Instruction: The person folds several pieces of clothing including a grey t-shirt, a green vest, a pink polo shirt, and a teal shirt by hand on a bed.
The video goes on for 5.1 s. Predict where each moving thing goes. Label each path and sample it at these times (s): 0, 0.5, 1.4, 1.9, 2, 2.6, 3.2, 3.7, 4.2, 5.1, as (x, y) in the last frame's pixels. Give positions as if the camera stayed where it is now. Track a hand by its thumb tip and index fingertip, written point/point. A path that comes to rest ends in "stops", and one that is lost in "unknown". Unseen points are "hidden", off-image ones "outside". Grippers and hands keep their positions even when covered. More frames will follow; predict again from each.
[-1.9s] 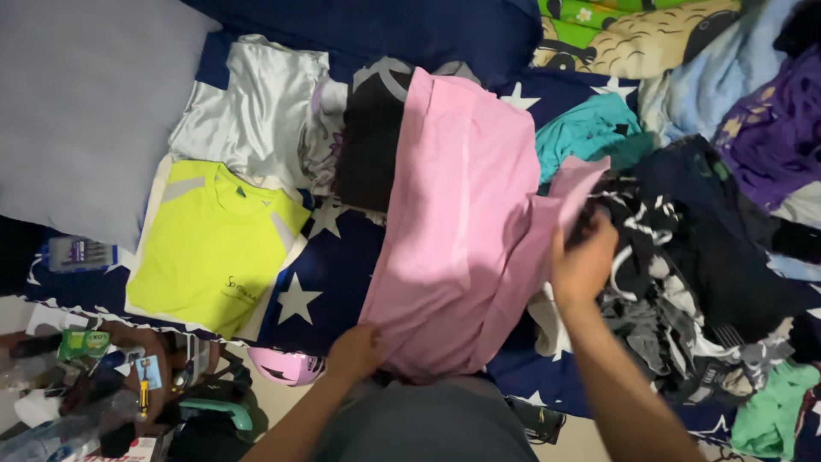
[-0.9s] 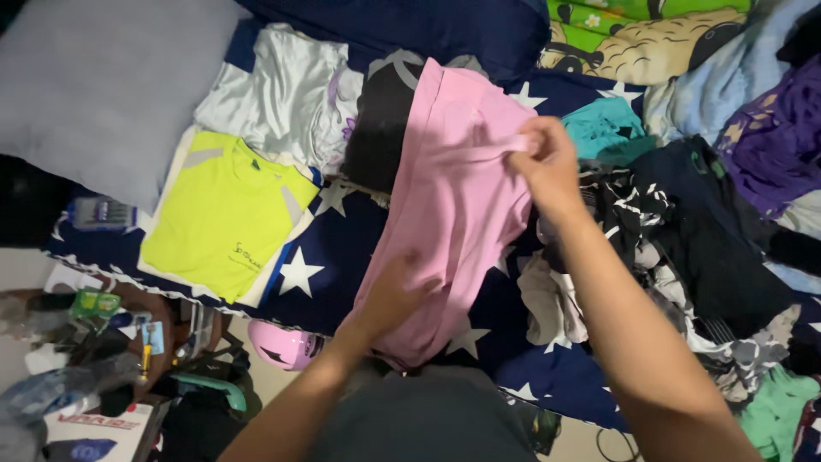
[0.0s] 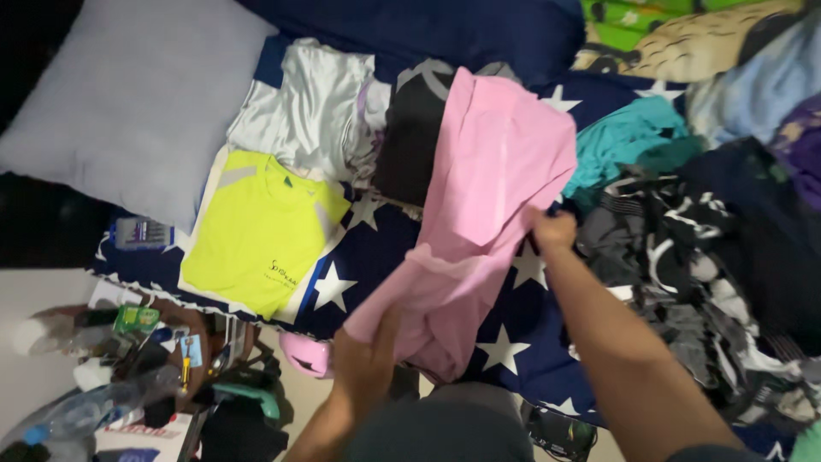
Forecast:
pink polo shirt: (472, 225) (466, 214) (454, 208) (461, 234) (455, 240) (454, 250) (446, 225) (445, 240) (421, 251) (459, 227)
left hand: (395, 315)/(400, 294) (367, 314)/(367, 298) (333, 330)/(313, 311) (340, 333)/(326, 323) (342, 332)/(322, 320) (363, 326)/(358, 338) (410, 377)/(406, 356) (425, 370)/(425, 349) (421, 343)/(409, 312) (438, 382)/(443, 339)
right hand: (529, 210)/(543, 219) (552, 163)/(568, 173) (497, 111)/(514, 92) (420, 342)/(464, 296) (411, 349)/(470, 302) (438, 377)/(473, 334) (362, 355)/(374, 326) (404, 304)/(402, 300) (451, 261)/(437, 244) (540, 136)/(530, 130)

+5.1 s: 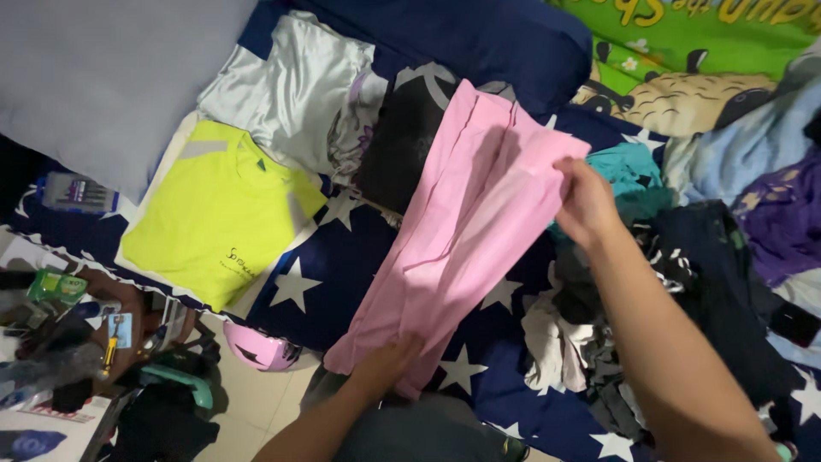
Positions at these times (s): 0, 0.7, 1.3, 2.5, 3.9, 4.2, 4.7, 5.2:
pink polo shirt: (455, 237) (448, 233) (458, 223) (459, 196) (492, 165) (504, 111) (327, 48) (195, 187)
left hand: (406, 385)/(417, 343) (392, 362)/(388, 337) (354, 354)/(344, 346) (418, 133)/(433, 145) (458, 176)/(442, 168) (447, 52)/(443, 54) outside (43, 193)/(63, 184)
right hand: (558, 164)/(549, 155) (505, 253)/(521, 245) (420, 371)/(422, 368) (539, 190)/(521, 189) (518, 203)/(507, 202) (554, 102)/(537, 96) outside/(311, 1) (172, 237)/(192, 227)

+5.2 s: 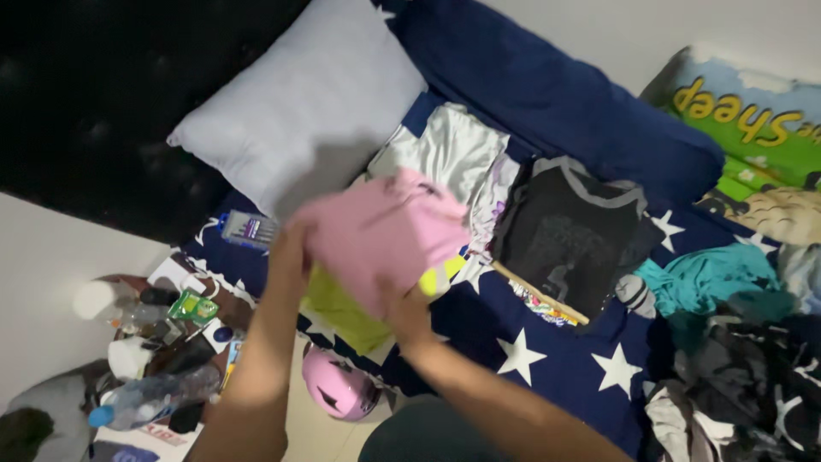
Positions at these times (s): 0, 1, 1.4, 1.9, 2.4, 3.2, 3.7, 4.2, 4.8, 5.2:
pink polo shirt: (378, 237) (366, 251) (361, 254) (334, 245) stops
teal shirt: (712, 285) (712, 285) (712, 285) (712, 285) (701, 271) (796, 294) outside (620, 401) (638, 397) (609, 387)
left hand: (304, 224)/(315, 219) (378, 306)/(350, 275) (388, 305)/(366, 277) (478, 354)/(475, 332) (546, 376)/(544, 348) (553, 371)/(550, 342) (565, 339)/(560, 334) (597, 358)/(599, 357) (650, 355)/(648, 340) (575, 293)/(574, 280)
right hand: (381, 279)/(386, 272) (487, 343)/(494, 335) (591, 409)/(596, 404) (619, 370)/(624, 360) (635, 290)/(651, 270) outside outside outside/(584, 444) (662, 383)/(644, 367) (660, 430)/(653, 381)

